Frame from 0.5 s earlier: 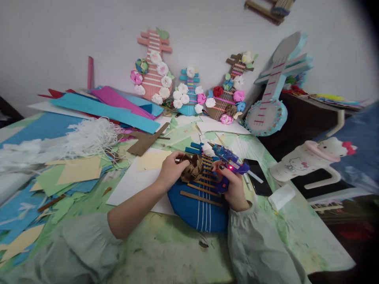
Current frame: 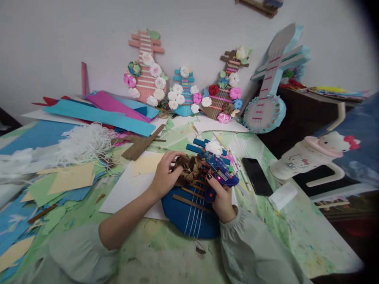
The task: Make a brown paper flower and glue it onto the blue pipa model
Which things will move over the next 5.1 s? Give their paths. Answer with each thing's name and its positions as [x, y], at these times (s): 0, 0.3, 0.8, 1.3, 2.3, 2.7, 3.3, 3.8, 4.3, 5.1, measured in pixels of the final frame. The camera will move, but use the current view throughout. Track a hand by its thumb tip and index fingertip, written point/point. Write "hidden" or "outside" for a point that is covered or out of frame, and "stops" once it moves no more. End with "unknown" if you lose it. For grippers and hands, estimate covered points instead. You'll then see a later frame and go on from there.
blue pipa model: [197, 195] [193, 195] [193, 199] [198, 200] [198, 203] [197, 204] [195, 205] [188, 205] [187, 203] [189, 201]
brown paper flower: [189, 170] [190, 170] [190, 173] [190, 178] [189, 181] [188, 181] [187, 180] [185, 180] [183, 178] [181, 176]
blue hot glue gun: [219, 170] [217, 174] [218, 176] [227, 209] [234, 240] [282, 223] [283, 235] stops
left hand: [181, 167]/[186, 157] [184, 163]/[189, 156] [181, 169]/[188, 166] [179, 179]/[184, 178] [178, 183]/[185, 183] [176, 182]/[183, 181] [176, 180]/[182, 179] [177, 179]/[182, 177] [176, 177]/[181, 175] [179, 182]/[178, 165]
right hand: [209, 175]/[209, 167] [206, 176]/[207, 168] [205, 180]/[205, 172] [213, 211]/[220, 218] [218, 230]/[227, 243] [261, 228]/[276, 230] [253, 209]/[251, 195] [199, 176]/[193, 170] [193, 184]/[183, 177] [206, 174]/[202, 164]

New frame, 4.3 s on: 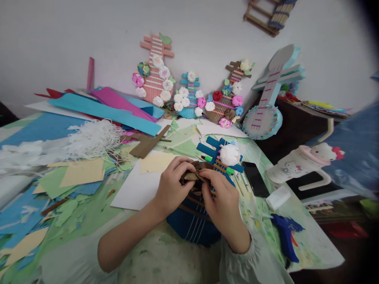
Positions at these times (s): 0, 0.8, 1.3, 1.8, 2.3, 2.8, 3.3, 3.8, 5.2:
brown paper flower: [197, 177] [192, 175] [194, 179] [193, 179] [192, 179] [189, 177] stops
left hand: [190, 175]/[195, 174] [190, 180]/[189, 165] [177, 180]/[182, 172] [177, 185]/[177, 179] [180, 181]/[177, 178] [181, 176]/[180, 171] [178, 172]/[179, 172] [179, 172]/[179, 173] [189, 184]/[187, 172]
right hand: [208, 182]/[198, 176] [215, 174]/[211, 165] [198, 187]/[199, 167] [198, 188]/[200, 169] [198, 190]/[198, 169] [197, 184]/[200, 171] [197, 183]/[201, 175] [197, 182]/[199, 182] [201, 184]/[199, 181]

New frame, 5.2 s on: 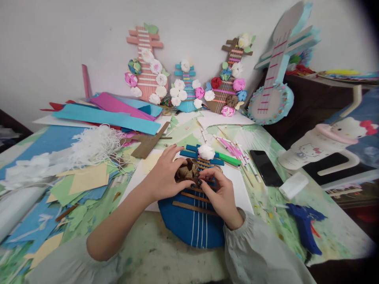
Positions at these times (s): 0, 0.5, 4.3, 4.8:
brown paper flower: [188, 173] [186, 173] [178, 172] [178, 172]
left hand: [191, 181]/[187, 169] [186, 173]/[186, 176] [82, 137]/[72, 140] unknown
right hand: [203, 180]/[200, 177] [208, 174]/[203, 171] unknown

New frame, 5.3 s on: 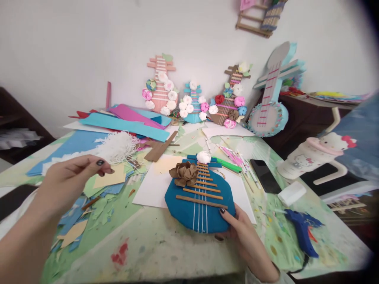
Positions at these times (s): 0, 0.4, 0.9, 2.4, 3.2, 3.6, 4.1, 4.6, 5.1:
blue pipa model: [201, 193] [211, 156] [205, 148] stops
brown paper flower: [184, 174] [193, 149] [188, 144] [192, 146] [191, 143] [191, 143] [190, 144] [187, 143] [185, 143]
left hand: [108, 163]/[110, 167] [126, 155]/[122, 157] [165, 137]/[166, 132] [136, 138]/[134, 146] [178, 150]/[179, 138] [181, 150]/[185, 139] [173, 143]/[178, 138] [178, 148]/[181, 138] [180, 152]/[182, 136]
right hand: [221, 207]/[218, 196] [228, 177]/[231, 161] [218, 165]/[221, 150] [220, 166]/[224, 152] [220, 167]/[224, 153] stops

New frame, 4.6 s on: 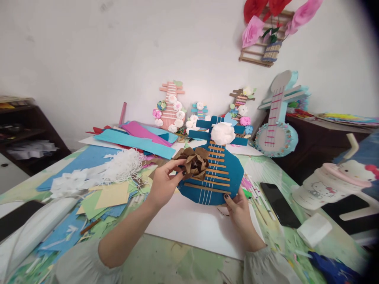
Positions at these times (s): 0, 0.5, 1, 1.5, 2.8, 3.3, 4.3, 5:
blue pipa model: [213, 170] [211, 170] [210, 170] [211, 170] [204, 174] stops
brown paper flower: [193, 163] [191, 163] [192, 162] [191, 163] [186, 165] stops
left hand: [185, 172]/[187, 161] [186, 176]/[189, 159] [187, 180]/[189, 159] [189, 180]/[191, 163] [191, 175]/[194, 169] [185, 172]/[187, 168] [186, 176]/[190, 175] [184, 173]/[189, 174]
right hand: [227, 193]/[232, 177] [225, 193]/[230, 179] [225, 193]/[230, 179] [225, 194]/[230, 179] [221, 196]/[225, 180] stops

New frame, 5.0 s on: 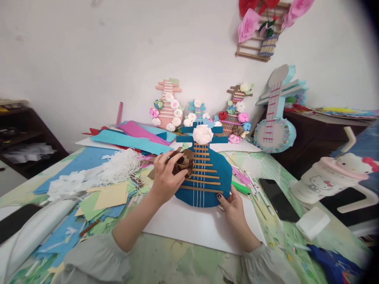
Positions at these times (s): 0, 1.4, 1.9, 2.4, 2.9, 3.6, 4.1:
brown paper flower: [183, 164] [187, 161] stops
left hand: [182, 172]/[187, 172] [185, 170]/[186, 163] [181, 169]/[186, 172] [181, 166]/[178, 165] [177, 163]/[183, 163] [176, 164]/[176, 165] [173, 162]/[177, 162]

